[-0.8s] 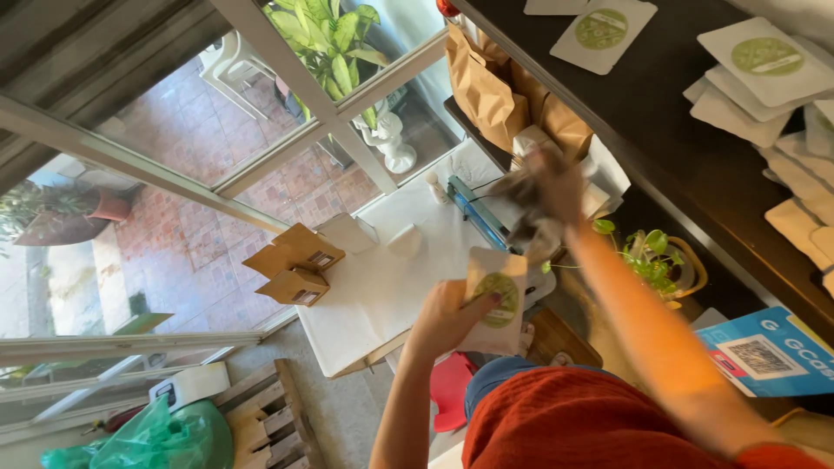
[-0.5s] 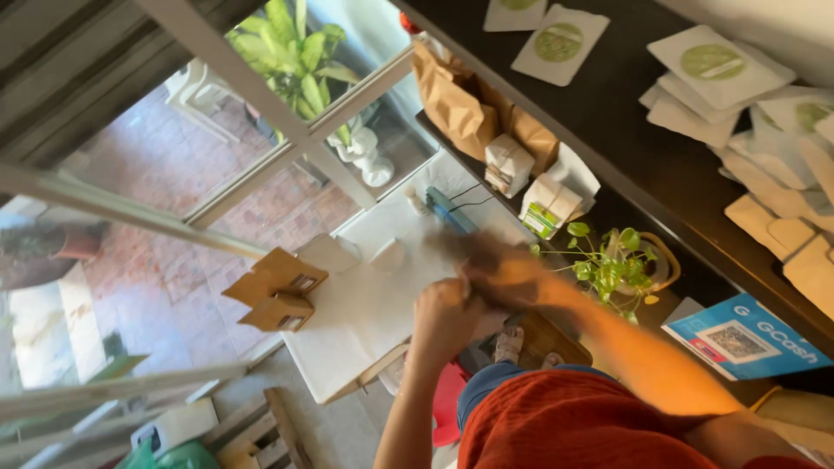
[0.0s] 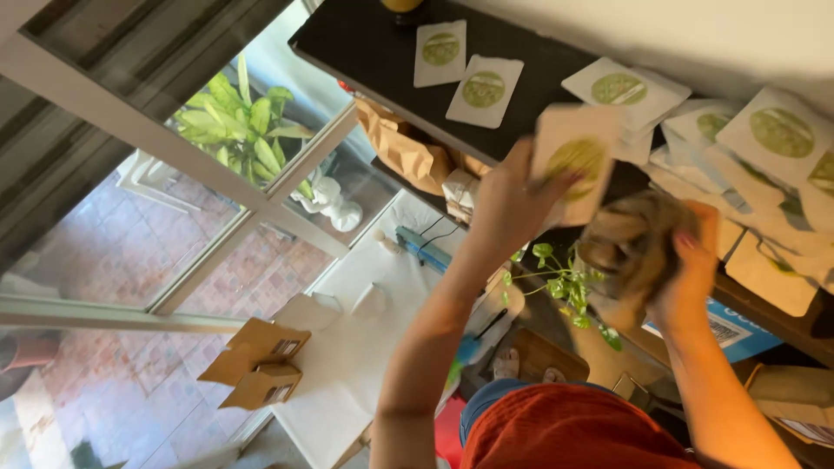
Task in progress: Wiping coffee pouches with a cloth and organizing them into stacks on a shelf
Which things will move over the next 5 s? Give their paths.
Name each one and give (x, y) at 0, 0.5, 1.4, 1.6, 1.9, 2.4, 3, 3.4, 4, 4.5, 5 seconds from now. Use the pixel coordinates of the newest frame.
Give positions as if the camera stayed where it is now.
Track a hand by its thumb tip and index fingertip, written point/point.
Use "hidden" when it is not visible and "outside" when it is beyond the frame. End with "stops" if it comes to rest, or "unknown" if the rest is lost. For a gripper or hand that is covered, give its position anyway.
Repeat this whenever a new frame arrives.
gray-brown cloth: (632, 254) (703, 294) (597, 242) (500, 179) (434, 232) (467, 300) (444, 311) (438, 372) (412, 364) (487, 276) (628, 268)
white coffee pouch with green label: (575, 165) (658, 78) stops
white coffee pouch with green label: (483, 90) (483, 90) (400, 179) (444, 238) (448, 287) (442, 322) (408, 295) (392, 383) (423, 380) (450, 377) (571, 235)
left hand: (577, 171)/(546, 162) (597, 47)/(558, 32) (396, 199)/(392, 187) (434, 248)/(434, 241) (440, 276)/(436, 280) (432, 337)/(427, 314) (463, 395)/(455, 401) (416, 394)/(398, 387) (459, 403)/(436, 377) (461, 410)/(440, 392) (570, 257)/(578, 220)
right hand: (672, 240)/(674, 212) (764, 291)/(748, 271) (642, 230)/(629, 216) (495, 205)/(497, 174) (425, 196)/(426, 190) (455, 299)/(434, 270) (423, 293)/(423, 275) (410, 352)/(409, 339) (404, 352)/(406, 352) (471, 231)/(496, 251) (638, 237)/(627, 225)

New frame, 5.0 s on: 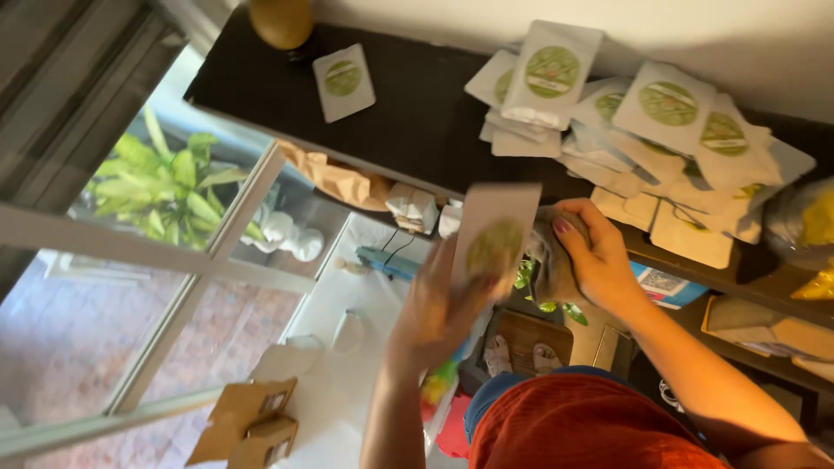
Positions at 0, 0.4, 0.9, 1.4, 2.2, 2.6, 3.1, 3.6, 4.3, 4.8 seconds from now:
gray-brown cloth: (558, 258) (585, 283) (591, 279) (521, 173) (413, 266) (435, 246) (408, 294) (425, 295) (504, 274) (619, 239)
white coffee pouch with green label: (495, 245) (583, 81) (577, 92) (577, 92) (577, 92) (577, 92) (577, 92) (577, 92) (577, 92) hidden
white coffee pouch with green label: (343, 81) (343, 81) (341, 79) (384, 208) (388, 313) (377, 343) (413, 352) (438, 354) (427, 260) (582, 85)
left hand: (493, 276)/(493, 236) (585, 84)/(538, 20) (351, 86)/(315, 97) (394, 226)/(372, 190) (398, 313)/(384, 301) (385, 347)/(380, 354) (429, 354)/(411, 369) (439, 356)/(399, 330) (421, 260)/(403, 250) (569, 58)/(544, 33)
right hand: (559, 227)/(548, 217) (601, 289)/(609, 242) (604, 277)/(604, 257) (467, 207)/(466, 160) (413, 243)/(414, 239) (467, 213)/(433, 190) (401, 301)/(398, 267) (423, 260)/(400, 283) (515, 276)/(504, 255) (649, 232)/(664, 206)

